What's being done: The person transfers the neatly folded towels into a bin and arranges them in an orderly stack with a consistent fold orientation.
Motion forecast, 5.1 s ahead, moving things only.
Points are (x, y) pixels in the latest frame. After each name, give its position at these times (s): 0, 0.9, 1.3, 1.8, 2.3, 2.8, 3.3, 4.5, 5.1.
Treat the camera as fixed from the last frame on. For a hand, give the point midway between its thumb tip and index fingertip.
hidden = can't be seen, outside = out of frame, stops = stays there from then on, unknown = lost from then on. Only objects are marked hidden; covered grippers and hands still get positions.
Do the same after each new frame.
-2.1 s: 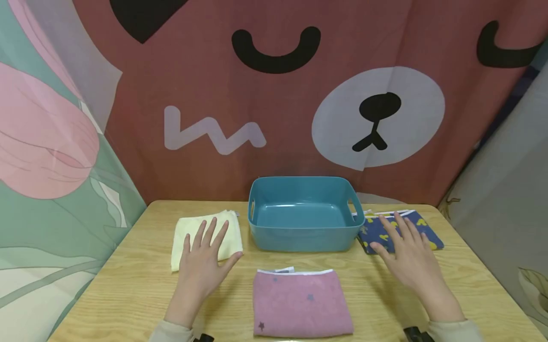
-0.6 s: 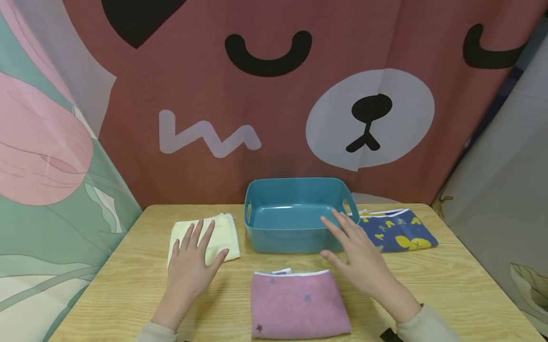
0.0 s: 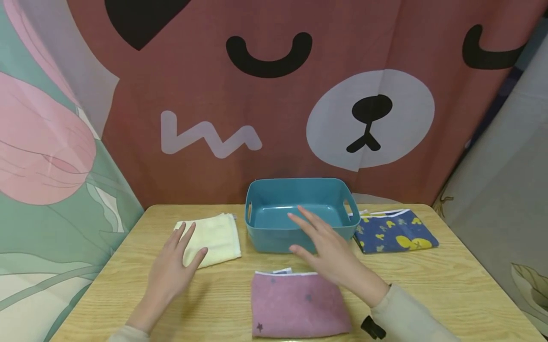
left hand: (202, 236) (181, 232) (172, 232) (171, 232) (174, 232) (171, 238) (173, 237) (175, 248) (179, 252)
right hand: (291, 232) (245, 222) (228, 214) (216, 213) (212, 217) (216, 218) (222, 220) (233, 234) (233, 241)

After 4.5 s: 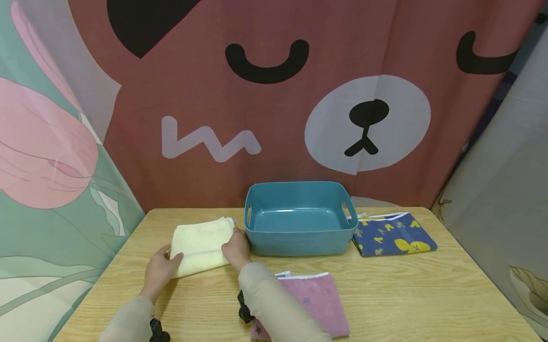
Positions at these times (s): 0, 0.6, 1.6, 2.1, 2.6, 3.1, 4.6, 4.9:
pale yellow folded towel: (202, 247) (202, 248) (199, 250) (194, 255) (193, 257) (194, 262) (222, 279) (236, 279)
left hand: (175, 251) (179, 255) (177, 254) (172, 257) (170, 261) (170, 265) (192, 279) (202, 280)
right hand: (233, 237) (232, 244) (231, 244) (226, 251) (223, 246) (222, 250) (255, 274) (268, 272)

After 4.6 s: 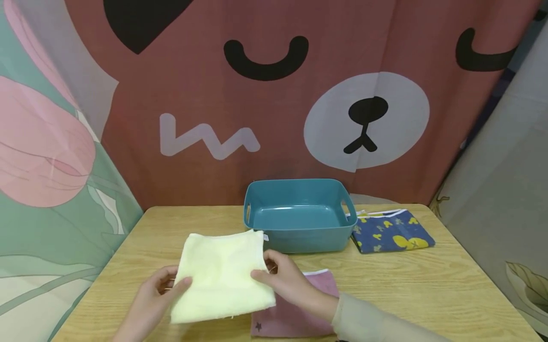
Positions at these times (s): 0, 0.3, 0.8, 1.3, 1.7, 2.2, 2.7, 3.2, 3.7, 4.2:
pale yellow folded towel: (223, 276) (236, 276) (252, 273) (267, 271) (281, 269) (293, 267) (300, 261) (302, 254) (301, 241) (297, 229)
left hand: (192, 276) (202, 277) (218, 275) (233, 272) (245, 270) (258, 267) (265, 260) (267, 252) (266, 239) (265, 227)
right hand: (255, 270) (268, 269) (284, 264) (300, 262) (314, 261) (326, 260) (333, 255) (335, 244) (334, 234) (329, 221)

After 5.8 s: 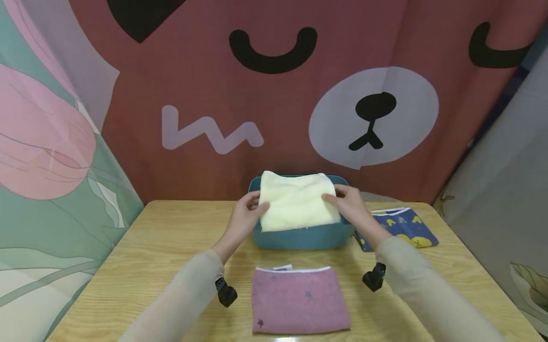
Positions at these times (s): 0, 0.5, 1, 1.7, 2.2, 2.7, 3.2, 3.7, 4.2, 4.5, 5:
pale yellow folded towel: (298, 201) (298, 196) (301, 199) (301, 205) (289, 215) stops
left hand: (270, 197) (271, 192) (275, 195) (275, 201) (273, 204) (270, 202) (265, 207) (262, 219) (259, 233) (259, 244) (257, 258)
right hand: (327, 191) (326, 192) (329, 196) (327, 201) (330, 198) (331, 197) (334, 202) (338, 212) (342, 225) (343, 234) (341, 252)

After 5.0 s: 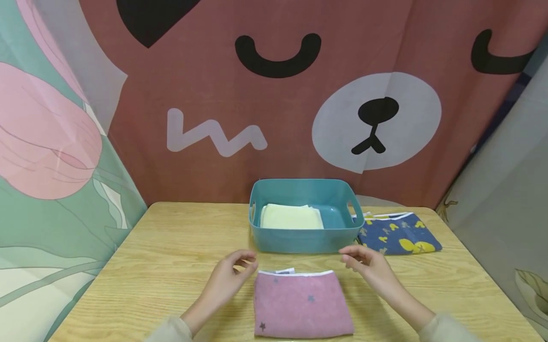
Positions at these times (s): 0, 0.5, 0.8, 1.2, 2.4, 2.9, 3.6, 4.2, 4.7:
pink folded towel with stars: (302, 303) (302, 303) (302, 303) (302, 303) (303, 304) (303, 304) (304, 305) (308, 300) (308, 284)
left hand: (259, 260) (257, 273) (258, 282) (259, 289) (261, 299) (265, 295) (269, 293) (271, 289) (268, 273)
right hand: (344, 255) (346, 272) (346, 279) (345, 287) (345, 294) (338, 296) (337, 294) (343, 288) (347, 275)

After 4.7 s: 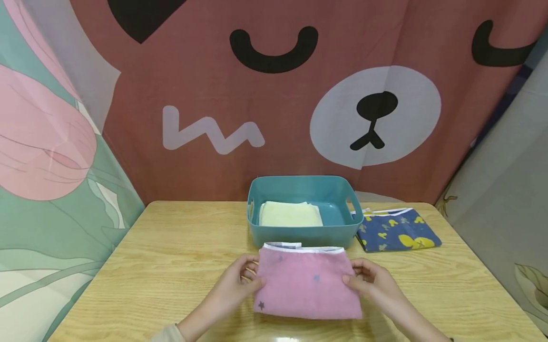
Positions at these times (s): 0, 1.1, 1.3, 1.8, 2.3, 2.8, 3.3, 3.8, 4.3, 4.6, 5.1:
pink folded towel with stars: (307, 282) (307, 259) (306, 254) (305, 243) (306, 230) (305, 220) (304, 210) (305, 200) (303, 195) stops
left hand: (266, 272) (264, 249) (263, 246) (263, 234) (264, 223) (265, 214) (268, 203) (269, 194) stops
right hand: (347, 272) (347, 248) (346, 243) (345, 234) (346, 221) (344, 210) (343, 201) (343, 190) (339, 186) (337, 186) (333, 191)

